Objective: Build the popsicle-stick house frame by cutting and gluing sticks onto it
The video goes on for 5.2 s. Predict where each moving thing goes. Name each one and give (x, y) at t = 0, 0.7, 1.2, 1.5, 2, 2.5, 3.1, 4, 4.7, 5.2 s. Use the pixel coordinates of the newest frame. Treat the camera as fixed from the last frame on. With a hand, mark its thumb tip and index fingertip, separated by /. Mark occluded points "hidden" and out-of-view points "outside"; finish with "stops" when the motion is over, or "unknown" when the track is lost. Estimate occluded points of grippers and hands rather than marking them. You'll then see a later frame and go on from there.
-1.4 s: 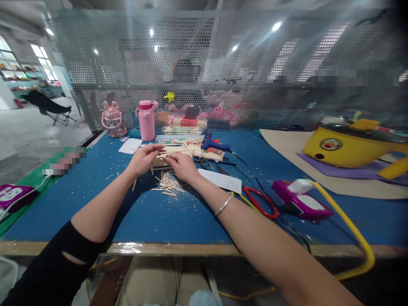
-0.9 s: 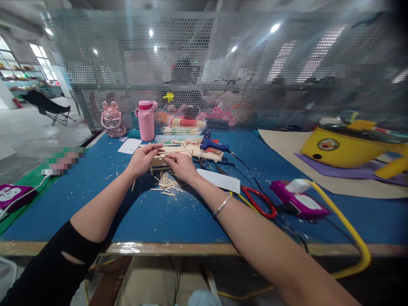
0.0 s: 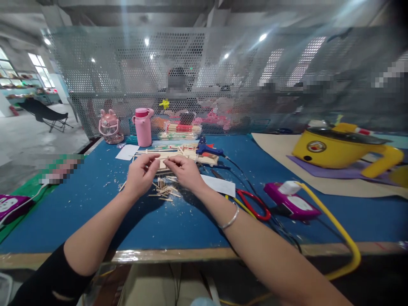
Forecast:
scissors with yellow and red handles: (244, 202) (244, 202) (227, 192) (230, 193) (239, 182) (189, 175) (190, 180) (193, 181) (193, 182) (224, 175)
short wooden stick: (158, 159) (158, 162) (165, 164) (168, 167) (169, 169) (170, 169) (172, 173) (176, 176) (174, 176) (156, 158)
white paper strip: (217, 184) (205, 181) (205, 203) stops
left hand: (158, 161)/(161, 158) (161, 160)/(162, 163) (171, 166)/(170, 162) (173, 168)/(172, 167) (174, 168)/(173, 172) (173, 170)/(171, 167) (174, 174)/(176, 174) (178, 179)/(180, 175) (177, 177)/(176, 180) (160, 158)/(158, 158)
right hand: (165, 163)/(164, 168) (214, 187)/(216, 182) (231, 199)/(227, 193) (240, 204)/(234, 188) (241, 193)/(229, 173) (177, 189)/(179, 169) (180, 187)/(176, 173) (189, 190)/(178, 173) (191, 188)/(180, 179) (213, 182)/(214, 174)

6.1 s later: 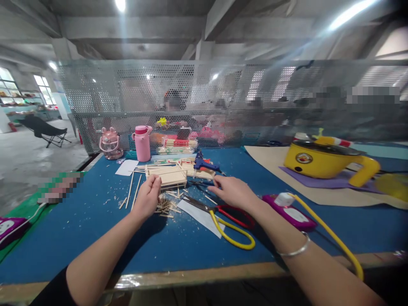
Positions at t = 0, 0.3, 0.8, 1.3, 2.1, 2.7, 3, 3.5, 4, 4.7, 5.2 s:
blue-handled cutting pliers: (201, 184) (201, 185) (212, 162) (193, 171) (180, 189) (179, 190) (182, 187) (179, 191) (184, 183) (178, 189) (190, 179)
short wooden stick: (158, 178) (160, 180) (175, 185) (187, 195) (155, 178) (171, 184) (168, 183) (171, 186) (165, 185) (160, 185) (162, 185)
left hand: (161, 177)/(161, 186) (163, 179)/(162, 190) (177, 183)/(176, 191) (188, 194)/(188, 205) (165, 180)/(161, 176) (168, 185)/(170, 185) (168, 185)/(168, 181) (170, 188)/(172, 189) (170, 187)/(172, 187) (174, 184)/(170, 192) (170, 185)/(166, 193)
right hand: (213, 183)/(217, 187) (207, 185)/(216, 191) (220, 166)/(221, 173) (192, 197)/(180, 180) (197, 215)/(172, 194) (194, 213)/(169, 185) (196, 209)/(173, 185) (191, 214)/(168, 185) (193, 206)/(173, 178) (189, 205)/(175, 179) (195, 197)/(179, 170)

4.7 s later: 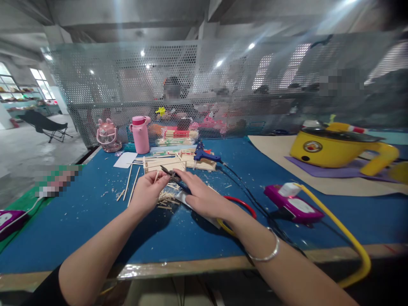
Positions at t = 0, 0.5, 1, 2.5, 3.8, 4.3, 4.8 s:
blue-handled cutting pliers: (177, 180) (188, 170) (181, 175) (177, 178) stops
short wooden stick: (157, 176) (159, 176) (161, 172) (166, 176) stops
right hand: (188, 196)/(173, 170) (194, 188)/(177, 160) (191, 192)/(174, 168) stops

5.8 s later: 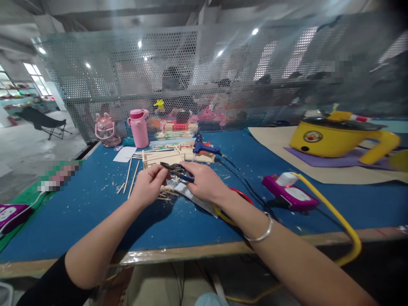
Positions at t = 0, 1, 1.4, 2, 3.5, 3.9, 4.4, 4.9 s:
scissors with yellow and red handles: (221, 212) (221, 212) (221, 212) (212, 195) (181, 170) (182, 172) (186, 169) (183, 172)
blue-handled cutting pliers: (177, 172) (183, 163) (213, 169) (219, 169) stops
short wooden stick: (166, 169) (171, 174) (180, 183) (170, 169) (166, 169) (167, 171) (170, 168) (163, 172)
left hand: (168, 170)/(170, 178) (171, 172)/(167, 186) (179, 183)/(171, 194) (175, 171)/(175, 173) (166, 169)/(172, 168) stops
right hand: (189, 181)/(176, 166) (191, 172)/(184, 160) (214, 176)/(218, 166) (233, 198)/(219, 183) (174, 186)/(174, 165) (178, 183)/(173, 168) (187, 178)/(175, 165) (186, 183)/(175, 166)

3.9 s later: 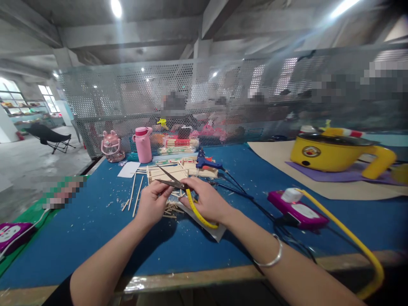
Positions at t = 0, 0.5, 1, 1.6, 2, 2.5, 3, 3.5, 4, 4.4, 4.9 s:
scissors with yellow and red handles: (187, 190) (191, 186) (188, 190) (188, 190) (189, 192) (188, 192) (199, 179) (196, 184) (194, 184) (188, 189) (188, 190)
short wooden stick: (171, 187) (174, 184) (168, 189) (167, 190) (167, 191) (167, 187) (173, 188) (180, 194) (168, 182) (171, 186) (169, 187)
left hand: (172, 187)/(178, 183) (174, 188)/(180, 186) (172, 188)/(178, 186) (170, 189)/(175, 185) (168, 190)/(176, 189) (167, 190)/(175, 190) (174, 183)/(170, 181) (184, 196)/(182, 195) (173, 181)/(171, 183) (172, 185)/(170, 181) (173, 188)/(172, 183)
right hand: (183, 199)/(177, 184) (191, 195)/(180, 181) (191, 200)/(179, 183) (191, 200)/(178, 182) (191, 200)/(178, 185) (192, 198)/(176, 186) (186, 186)/(185, 179) (181, 192)/(183, 184) (179, 193)/(183, 182) (178, 207)/(179, 182) (178, 210)/(178, 183)

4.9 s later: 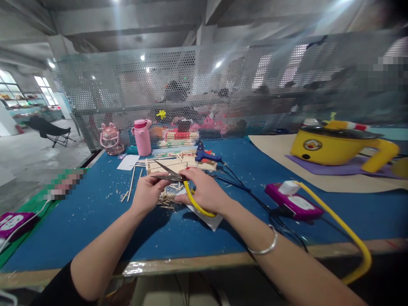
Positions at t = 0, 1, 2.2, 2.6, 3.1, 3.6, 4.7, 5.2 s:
left hand: (171, 180)/(170, 176) (173, 180)/(173, 185) (169, 181)/(173, 182) (169, 182)/(173, 186) (170, 183)/(175, 181) (169, 181)/(173, 181) (164, 186)/(174, 184) (173, 180)/(176, 178)
right hand: (176, 201)/(177, 176) (178, 195)/(175, 178) (185, 192)/(175, 181) (191, 195)/(180, 189) (183, 195)/(173, 179) (185, 195)/(172, 182) (185, 195)/(172, 179) (185, 186)/(177, 178)

